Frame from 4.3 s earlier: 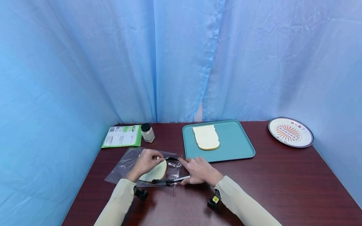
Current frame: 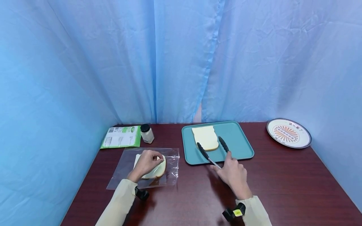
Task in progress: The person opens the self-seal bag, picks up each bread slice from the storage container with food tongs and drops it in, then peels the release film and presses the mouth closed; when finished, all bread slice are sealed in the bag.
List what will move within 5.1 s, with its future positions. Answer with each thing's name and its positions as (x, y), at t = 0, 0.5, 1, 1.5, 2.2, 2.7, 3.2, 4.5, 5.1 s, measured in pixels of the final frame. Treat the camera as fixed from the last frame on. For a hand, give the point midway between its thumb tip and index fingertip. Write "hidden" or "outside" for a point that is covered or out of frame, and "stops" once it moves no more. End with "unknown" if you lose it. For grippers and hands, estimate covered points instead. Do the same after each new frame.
metal tongs with black tips: (223, 161) (220, 161) (218, 161) (220, 162) (223, 161) (225, 160) (229, 163) (232, 178) (228, 181)
white bread slice: (205, 138) (205, 138) (205, 138) (206, 138) (208, 135) (208, 132) (205, 135) (201, 151) (193, 159)
right hand: (223, 158) (220, 159) (219, 159) (220, 159) (223, 159) (225, 157) (227, 160) (232, 177) (228, 181)

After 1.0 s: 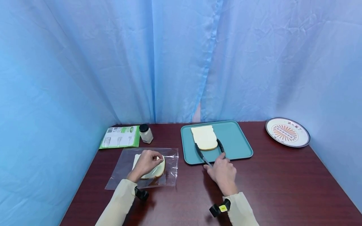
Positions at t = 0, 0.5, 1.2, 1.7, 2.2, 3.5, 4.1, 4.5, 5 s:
metal tongs with black tips: (217, 161) (219, 161) (222, 161) (224, 160) (228, 162) (231, 178) (227, 181) (224, 182) (220, 180)
white bread slice: (204, 137) (205, 137) (207, 135) (207, 132) (204, 135) (200, 151) (192, 159) (187, 163) (182, 166)
right hand: (218, 159) (219, 158) (222, 158) (223, 157) (226, 159) (231, 176) (227, 180) (224, 182) (220, 180)

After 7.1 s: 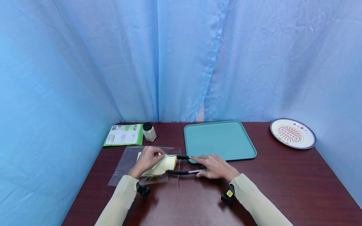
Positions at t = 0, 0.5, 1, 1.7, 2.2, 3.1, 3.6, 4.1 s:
metal tongs with black tips: (196, 166) (190, 166) (186, 164) (183, 163) (183, 163) (187, 163) (196, 164) (209, 164)
white bread slice: (159, 164) (155, 164) (152, 164) stops
right hand: (196, 165) (190, 165) (186, 164) (182, 163) (182, 162) (186, 163) (194, 164) (208, 163)

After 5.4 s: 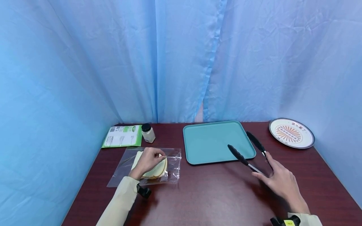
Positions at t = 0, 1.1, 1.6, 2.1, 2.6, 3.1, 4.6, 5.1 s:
metal tongs with black tips: (262, 164) (296, 180) (295, 180) stops
left hand: (169, 157) (169, 157) (169, 157) (170, 157) (169, 157) (169, 156) (170, 146) (173, 142)
right hand: (261, 161) (294, 176) (294, 179) (293, 178) (289, 169) (274, 164) (211, 148) (200, 145)

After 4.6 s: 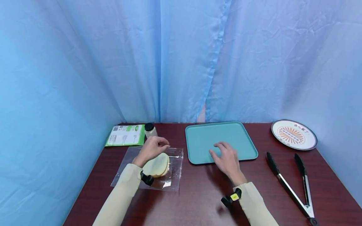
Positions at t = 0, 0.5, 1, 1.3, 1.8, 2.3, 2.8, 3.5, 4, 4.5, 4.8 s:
left hand: (172, 145) (176, 142) (177, 141) (178, 144) (181, 147) stops
right hand: (214, 148) (202, 145) (193, 144) (190, 144) (186, 145) (183, 147) stops

